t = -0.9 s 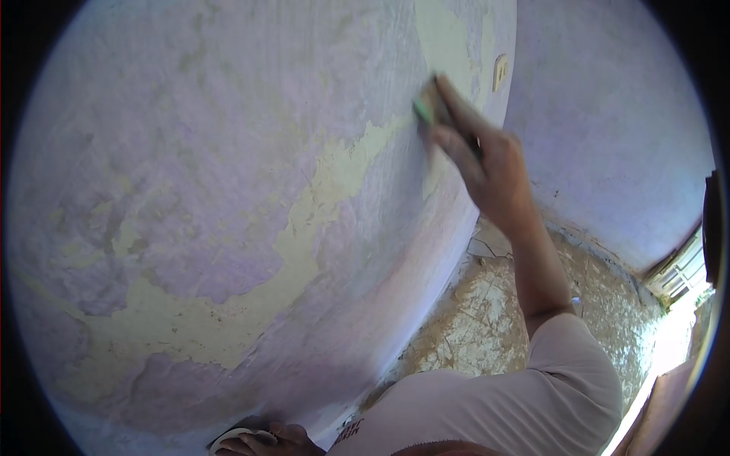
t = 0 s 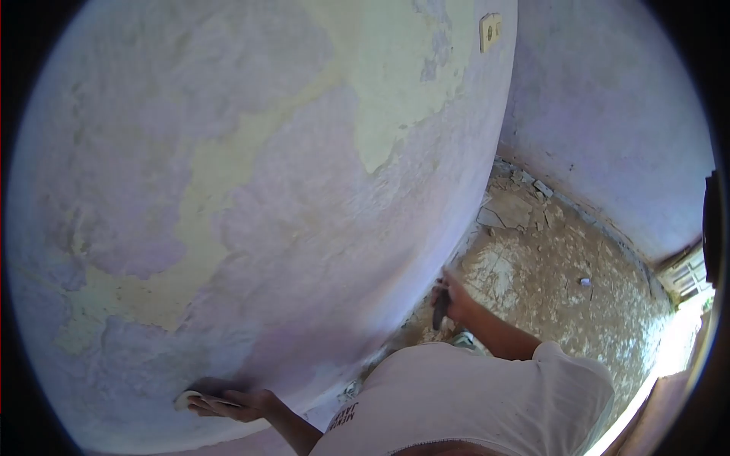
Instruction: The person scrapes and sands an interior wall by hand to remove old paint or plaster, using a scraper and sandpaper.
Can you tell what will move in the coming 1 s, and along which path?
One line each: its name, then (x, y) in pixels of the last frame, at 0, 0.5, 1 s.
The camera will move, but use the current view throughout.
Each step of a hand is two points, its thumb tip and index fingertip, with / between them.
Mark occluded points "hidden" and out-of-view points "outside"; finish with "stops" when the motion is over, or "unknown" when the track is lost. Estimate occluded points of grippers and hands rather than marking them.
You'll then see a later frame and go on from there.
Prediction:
metal paint scraper: (440, 308) (470, 260) (486, 167)
piece of sandpaper: (192, 397) (261, 308) (277, 293)
left hand: (224, 395)/(199, 396) (305, 308)/(271, 306) (323, 272)/(282, 288)
right hand: (444, 269)/(437, 280) (491, 270)/(478, 258) (498, 189)/(491, 163)

